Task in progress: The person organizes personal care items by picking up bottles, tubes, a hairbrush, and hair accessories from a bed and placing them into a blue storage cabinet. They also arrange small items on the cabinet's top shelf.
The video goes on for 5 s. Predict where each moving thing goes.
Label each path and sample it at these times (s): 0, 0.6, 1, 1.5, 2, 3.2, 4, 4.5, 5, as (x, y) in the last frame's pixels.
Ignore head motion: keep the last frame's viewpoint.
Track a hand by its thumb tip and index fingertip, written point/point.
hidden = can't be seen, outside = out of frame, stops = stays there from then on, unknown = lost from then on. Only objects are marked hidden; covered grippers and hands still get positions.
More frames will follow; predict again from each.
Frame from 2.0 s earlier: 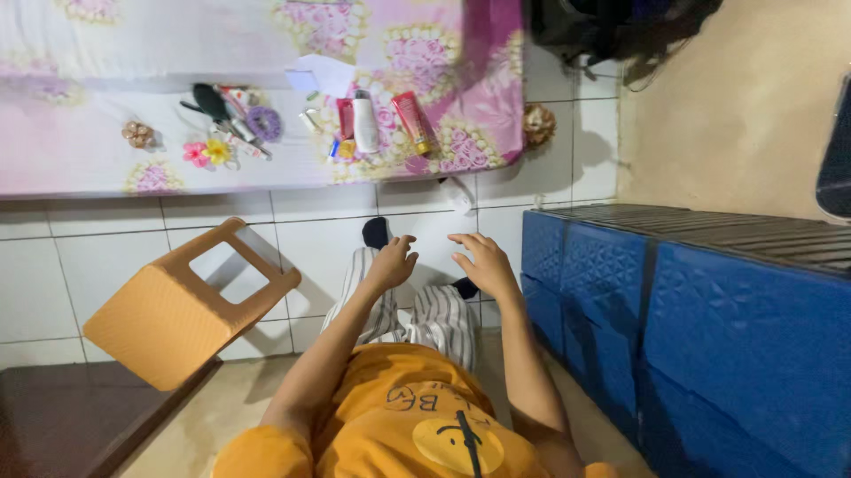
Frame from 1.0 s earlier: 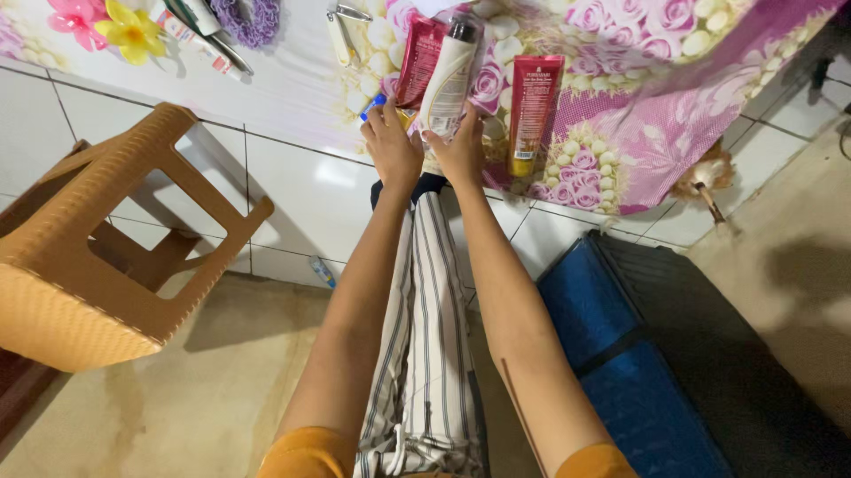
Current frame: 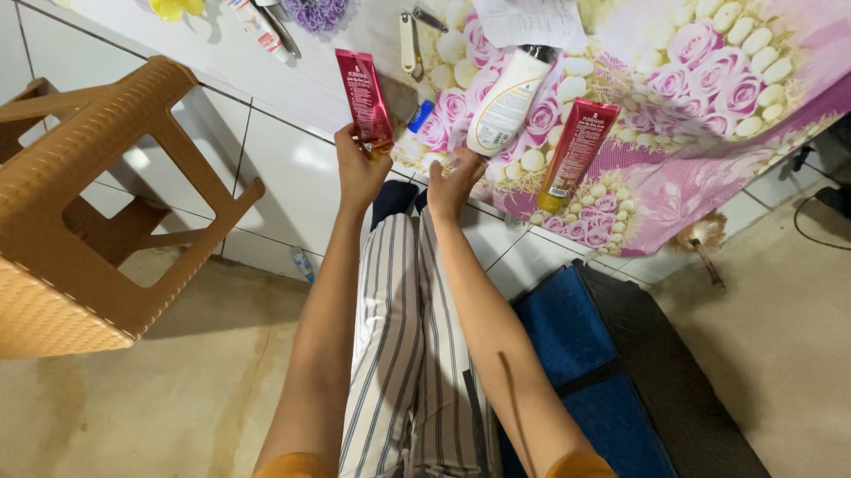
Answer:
small tube with blue cap: (420, 117) (416, 117) (457, 178) outside outside outside outside outside outside
small clear glass bottle: (447, 166) (459, 161) (490, 222) outside outside outside outside outside outside
left hand: (386, 151)/(358, 124) (423, 137)/(420, 103) (473, 191)/(467, 170) outside outside outside outside outside outside
right hand: (435, 163)/(460, 148) (441, 155)/(462, 129) (475, 222)/(502, 196) outside outside outside outside outside outside

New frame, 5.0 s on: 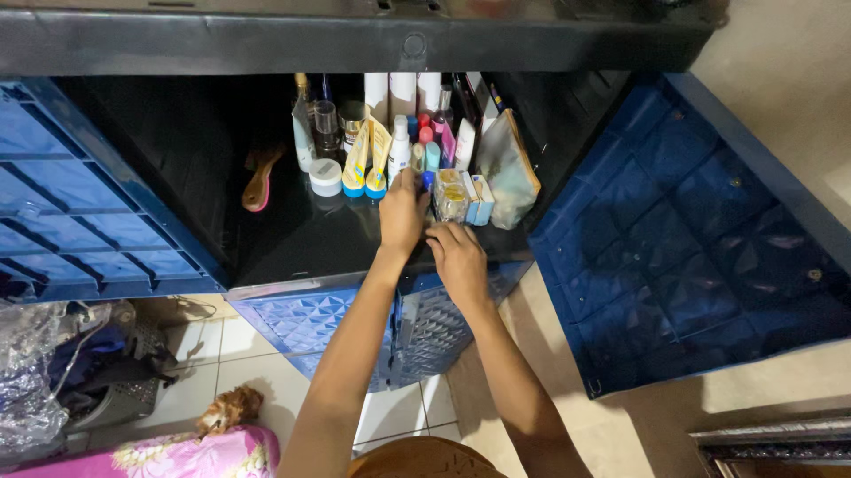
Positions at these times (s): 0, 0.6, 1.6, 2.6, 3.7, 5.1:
left hand: (427, 195)/(417, 179) (420, 227)/(419, 204) outside outside outside outside
right hand: (430, 241)/(431, 232) (436, 248)/(432, 228) outside outside outside outside

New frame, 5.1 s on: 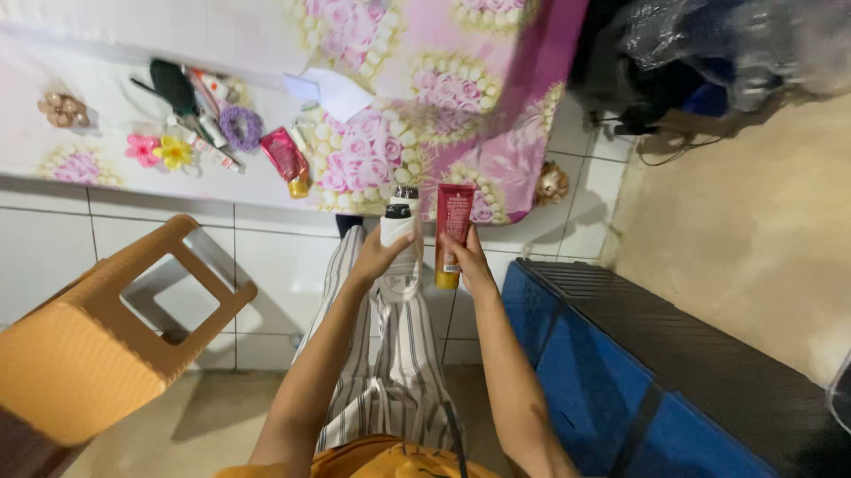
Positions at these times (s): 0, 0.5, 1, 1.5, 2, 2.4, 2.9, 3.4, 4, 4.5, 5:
full red tube with gold cap: (453, 232) (655, 433) outside outside outside outside outside outside outside stops
white lotion bottle with plastic-wrapped black cap: (407, 212) (633, 380) outside outside outside outside outside outside outside outside outside
white lotion bottle with black cap: (396, 246) (580, 440) outside outside outside outside outside outside outside outside outside
left hand: (411, 238)/(404, 223) (606, 420)/(601, 384) outside outside outside outside outside outside outside outside outside
right hand: (445, 237)/(451, 220) (638, 444)/(674, 416) outside outside outside outside outside outside outside outside outside

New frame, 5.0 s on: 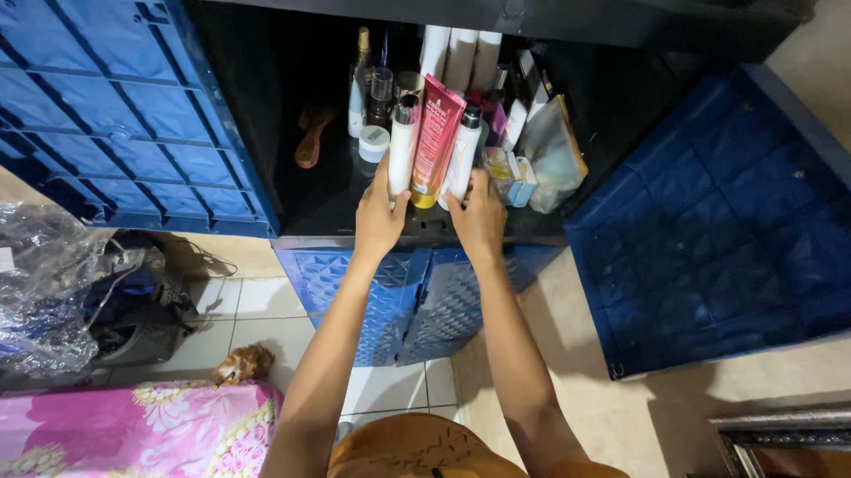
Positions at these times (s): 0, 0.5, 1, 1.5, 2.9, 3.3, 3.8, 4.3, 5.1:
white lotion bottle with black cap: (460, 159) (460, 157) (481, 123) stops
left hand: (407, 193)/(385, 150) (413, 194)/(381, 147) (411, 198)/(384, 147) (412, 201)/(388, 146) outside outside outside outside outside
right hand: (445, 195)/(467, 176) (451, 189)/(473, 171) (449, 128)/(463, 121) (437, 126)/(461, 125) outside outside outside outside outside

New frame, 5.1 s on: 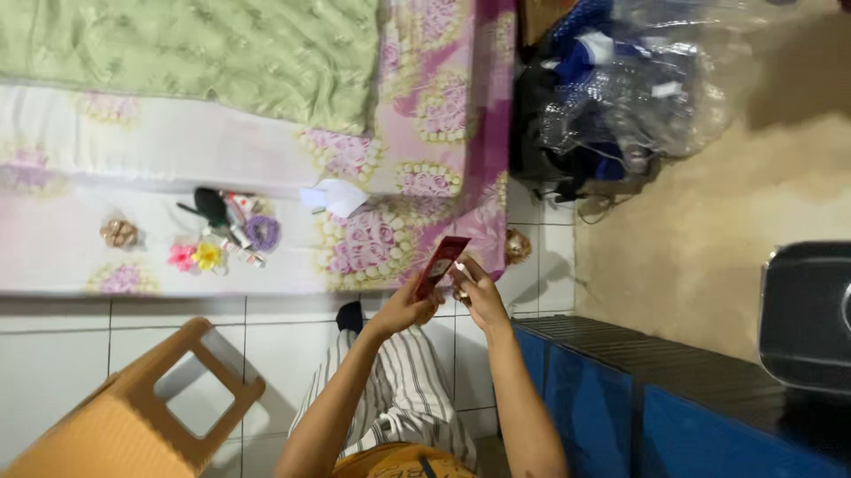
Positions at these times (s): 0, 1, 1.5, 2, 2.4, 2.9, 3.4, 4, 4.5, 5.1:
flattened red tube with gold cap: (440, 266) outside outside outside outside stops
white nail clipper: (464, 271) outside outside outside outside hidden hidden outside outside outside
left hand: (433, 304)/(438, 286) outside outside outside outside outside outside outside outside outside
right hand: (454, 275)/(453, 260) outside outside outside outside unknown

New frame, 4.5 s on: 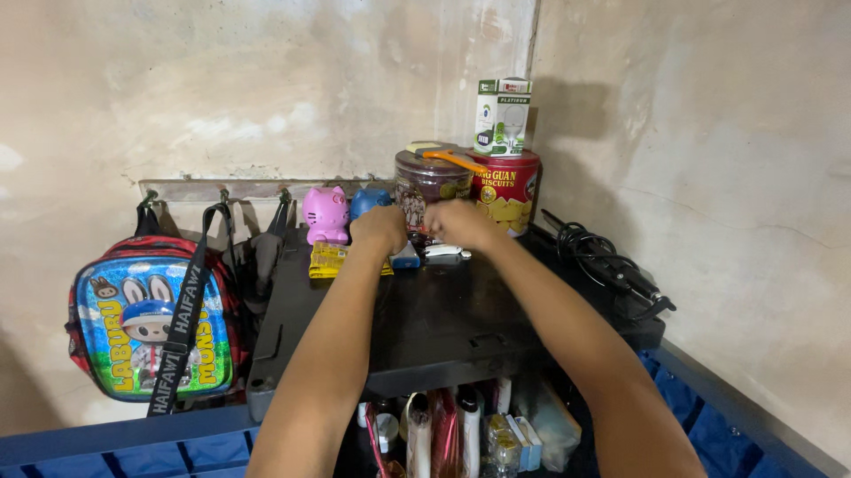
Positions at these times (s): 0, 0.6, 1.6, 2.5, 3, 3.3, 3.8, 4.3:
left hand: (390, 238)/(394, 232) (398, 230)/(398, 223) (395, 232)/(396, 223) outside outside unknown
right hand: (436, 231)/(429, 224) (451, 248)/(449, 243) (443, 238)/(435, 226) outside outside unknown

